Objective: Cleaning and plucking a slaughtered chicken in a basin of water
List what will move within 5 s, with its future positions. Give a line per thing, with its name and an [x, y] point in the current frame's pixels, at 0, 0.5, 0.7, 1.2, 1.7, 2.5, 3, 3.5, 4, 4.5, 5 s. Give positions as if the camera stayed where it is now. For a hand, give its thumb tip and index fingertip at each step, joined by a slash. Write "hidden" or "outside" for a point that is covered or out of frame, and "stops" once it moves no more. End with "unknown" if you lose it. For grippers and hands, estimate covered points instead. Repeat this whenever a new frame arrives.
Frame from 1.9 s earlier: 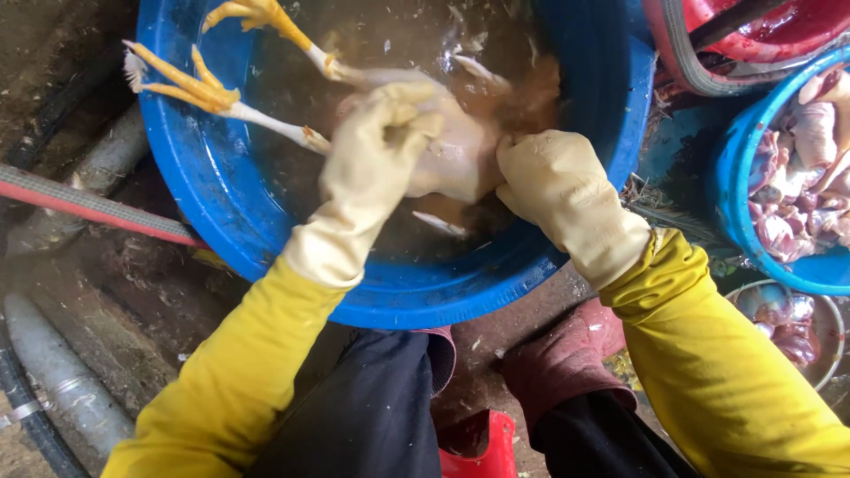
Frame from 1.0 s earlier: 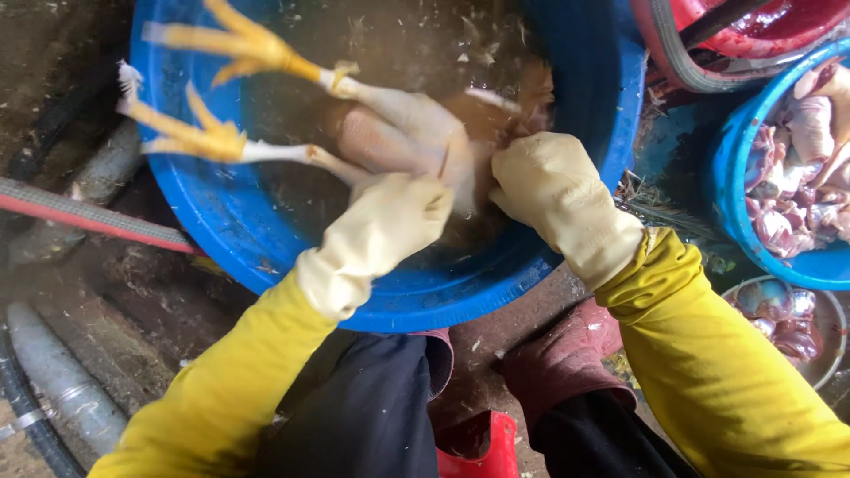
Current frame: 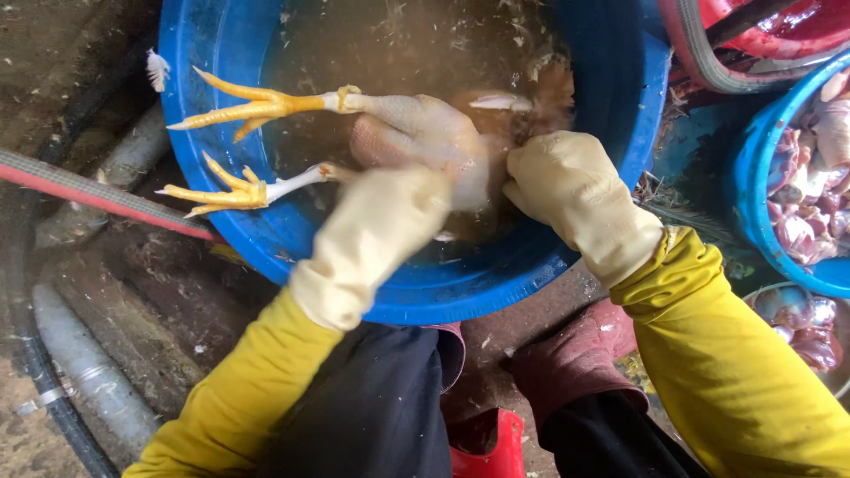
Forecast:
left hand: [433, 192]/[431, 205] [380, 137]/[372, 154] [339, 122]/[346, 137] [327, 127]/[330, 119] [334, 114]/[345, 122] [339, 80]/[343, 86] [345, 77]/[348, 85] [353, 88]/[352, 108] [339, 96]/[346, 95] [340, 95]/[333, 92] [322, 54]/[320, 66]

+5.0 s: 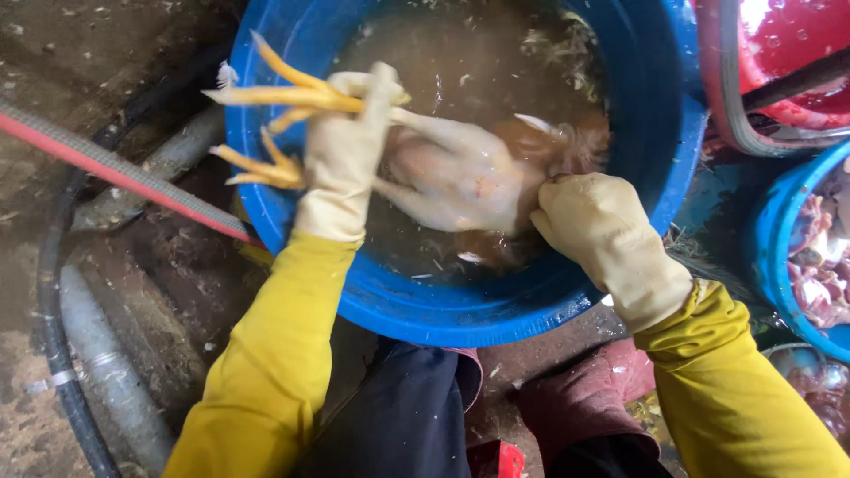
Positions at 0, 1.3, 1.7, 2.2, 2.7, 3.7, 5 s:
plucked whole chicken with yellow feet: [458, 175] [494, 183] [498, 193] [478, 217] [446, 181] [445, 175] [441, 183]
left hand: [391, 78]/[386, 88] [524, 123]/[538, 103] [590, 111]/[590, 120] [584, 134]/[588, 111] [565, 168]/[570, 173] [562, 151]/[560, 146] [546, 151]/[541, 163]
right hand: [537, 208]/[559, 211] [595, 183]/[579, 185] [581, 170]/[593, 113] [610, 134]/[576, 157] [601, 141]/[585, 112] [607, 142]/[591, 110] [596, 147]/[571, 125]

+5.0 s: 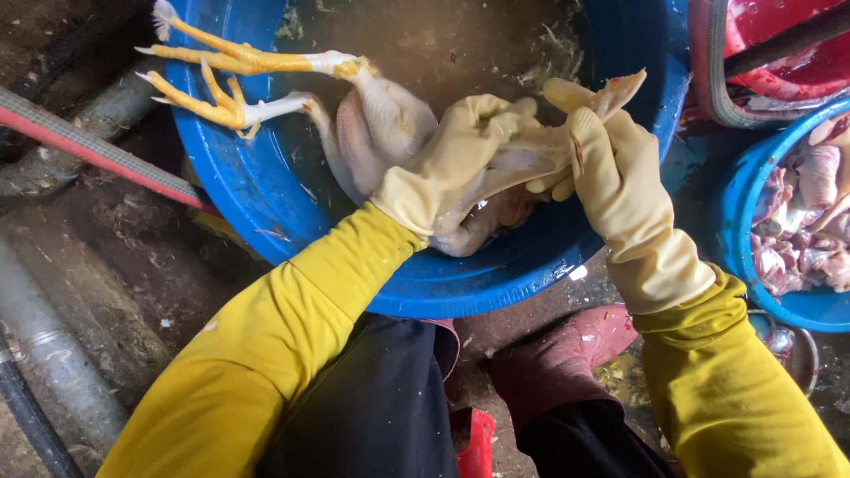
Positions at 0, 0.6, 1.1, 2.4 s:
plucked whole chicken with yellow feet: [409, 149] [400, 147] [401, 147] [431, 134]
left hand: [522, 117]/[516, 130] [504, 119]/[522, 122] [493, 134]/[519, 122] [520, 163]/[566, 118]
right hand: [581, 108]/[551, 86] [591, 105]/[550, 90] [597, 109]/[557, 91] [549, 163]/[551, 148]

